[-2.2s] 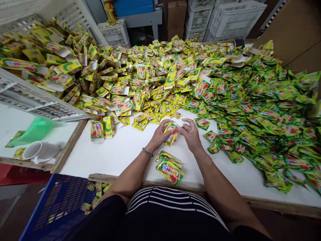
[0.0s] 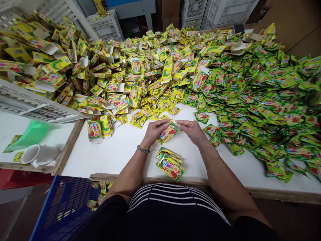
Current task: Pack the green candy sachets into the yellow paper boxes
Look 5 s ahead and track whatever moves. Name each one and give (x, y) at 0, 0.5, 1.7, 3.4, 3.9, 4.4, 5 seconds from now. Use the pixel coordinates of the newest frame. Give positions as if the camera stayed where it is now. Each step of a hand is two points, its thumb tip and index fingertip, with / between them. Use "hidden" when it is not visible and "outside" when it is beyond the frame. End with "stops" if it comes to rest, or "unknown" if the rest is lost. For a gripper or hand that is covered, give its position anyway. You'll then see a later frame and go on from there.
left hand: (170, 126)/(171, 121) (170, 126)/(172, 121) (167, 121)/(166, 116) (171, 124)/(169, 117) (170, 123)/(169, 117) (170, 122)/(168, 117) (171, 124)/(166, 117)
right hand: (175, 125)/(172, 122) (175, 126)/(173, 122) (169, 128)/(168, 119) (179, 123)/(181, 127) (180, 124)/(178, 125) (176, 125)/(174, 126) (175, 125)/(167, 121)

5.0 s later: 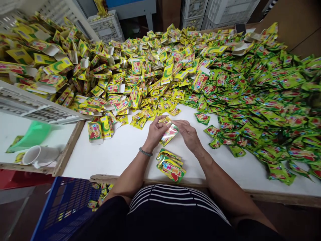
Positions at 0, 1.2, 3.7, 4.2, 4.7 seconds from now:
yellow paper box: (169, 133) (173, 159) hidden hidden hidden
stack of yellow paper boxes: (171, 166) (168, 173) (78, 213) hidden hidden
yellow sachet: hidden (205, 118) (190, 119) (191, 120) (191, 122)
green candy sachet: hidden hidden hidden (179, 133) (176, 126)
left hand: (172, 125)/(167, 118) (171, 176)/(178, 148) (80, 208)/(74, 193) (163, 135)/(162, 136) (176, 127)/(172, 125)
right hand: (176, 127)/(168, 123) (205, 116)/(209, 115) (190, 116)/(192, 117) unknown

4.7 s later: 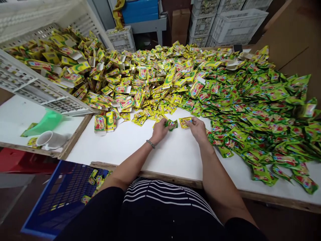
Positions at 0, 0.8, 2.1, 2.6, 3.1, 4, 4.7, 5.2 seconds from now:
yellow sachet: (185, 123) (168, 129) (187, 121) (185, 122) (181, 123) (180, 124) (172, 124) hidden
green candy sachet: (172, 125) (167, 135) (182, 118) (180, 121) (177, 124) (177, 128) (173, 128) hidden
yellow paper box: hidden hidden (145, 70) (153, 130) (155, 128) (166, 134) stops
left hand: (172, 126)/(168, 124) (169, 131)/(164, 128) (153, 81)/(154, 77) (150, 119)/(153, 115) (159, 133)/(156, 129) (169, 130)/(169, 128) (171, 134)/(170, 128) (168, 130)/(165, 123)
right hand: (185, 119)/(187, 123) (166, 131)/(166, 128) (183, 119)/(185, 120) (181, 121)/(183, 121) (175, 123)/(176, 121) (177, 125)/(177, 124) (174, 122)/(174, 125) (169, 125)/(168, 126)

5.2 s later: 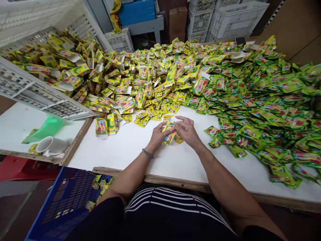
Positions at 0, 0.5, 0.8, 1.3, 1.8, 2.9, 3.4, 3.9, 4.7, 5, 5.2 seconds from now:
yellow paper box: (170, 133) (168, 134) (167, 136) (169, 136) (166, 134) (168, 157) stops
yellow sachet: (179, 139) (179, 139) (179, 139) (179, 139) (179, 139) (174, 130) (170, 125) (178, 130) (177, 126) (180, 117) (177, 122)
green candy sachet: (183, 124) (183, 124) (183, 124) (183, 124) (183, 124) (186, 123) (177, 127) (181, 125) (181, 122) (187, 117) (184, 122)
yellow paper box: hidden hidden hidden (141, 98) (141, 98) (141, 98) (141, 98) (146, 91) (153, 104) (171, 127) (170, 131)
left hand: (174, 130)/(170, 123) (172, 130)/(168, 122) (171, 129)/(165, 123) (172, 132)/(169, 124) (169, 128)/(167, 123) (179, 130)/(170, 129) (178, 128)/(169, 125) (152, 104)/(145, 103) (156, 109)/(151, 106) (174, 131)/(171, 126) (175, 133)/(173, 128)
right hand: (174, 125)/(173, 126) (173, 127)/(172, 121) (172, 127)/(171, 127) (174, 128)/(172, 127) (171, 128)/(167, 124) (183, 121)/(189, 121) (176, 124)/(179, 125) (177, 124)/(180, 128) (178, 121)/(180, 124) (183, 117)/(184, 119) (180, 120)/(182, 124)

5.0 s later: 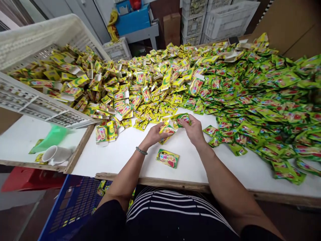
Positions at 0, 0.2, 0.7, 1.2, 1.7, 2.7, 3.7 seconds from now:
yellow sachet: (177, 119) (174, 124) (173, 126) hidden hidden hidden hidden
green candy sachet: (183, 119) (180, 124) (176, 124) (169, 126) hidden hidden hidden
yellow paper box: (168, 130) (168, 134) (168, 136) (167, 136) (164, 133) (166, 137) (170, 160)
left hand: (172, 134)/(169, 129) (173, 135)/(171, 130) (175, 137)/(175, 130) (173, 135)/(172, 129) (168, 128)/(162, 121) (168, 132)/(165, 125) (161, 130)/(158, 127)
right hand: (179, 119)/(181, 121) (176, 123)/(179, 126) (175, 122)/(178, 124) (171, 127)/(171, 129) (169, 126)/(170, 121) (170, 128)/(170, 127) (208, 124)/(213, 123)

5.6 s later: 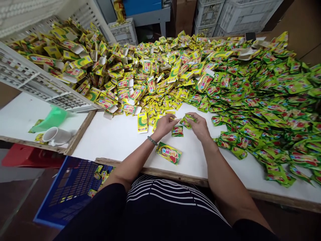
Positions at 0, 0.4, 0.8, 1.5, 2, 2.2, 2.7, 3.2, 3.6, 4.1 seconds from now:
green candy sachet: (188, 121) (189, 120) (190, 119) (186, 119) (182, 123) (181, 123) (182, 123) (186, 118) (178, 120) (177, 127)
yellow paper box: (156, 123) (156, 123) (156, 123) (156, 123) (156, 123) (163, 126) (157, 125) (173, 122) (168, 124) (158, 125)
yellow sachet: hidden (171, 115) (171, 116) (182, 119) (176, 123) (175, 123) (176, 122) (182, 118) hidden hidden
left hand: (181, 121)/(176, 121) (175, 114)/(171, 114) (173, 117)/(167, 109) (184, 121)/(180, 120) (175, 119)/(171, 118) (166, 131)/(163, 120) (166, 122)/(160, 122) (174, 126)/(168, 121) (177, 125)/(169, 121) (150, 132)/(164, 126)
right hand: (186, 118)/(185, 115) (185, 117)/(187, 117) (186, 118)/(191, 114) (182, 120)/(185, 114) (179, 121)/(181, 118) (178, 121)/(181, 119) (181, 119)/(184, 118) (186, 114)/(189, 116) (176, 118)/(179, 120) (176, 128)/(182, 129)

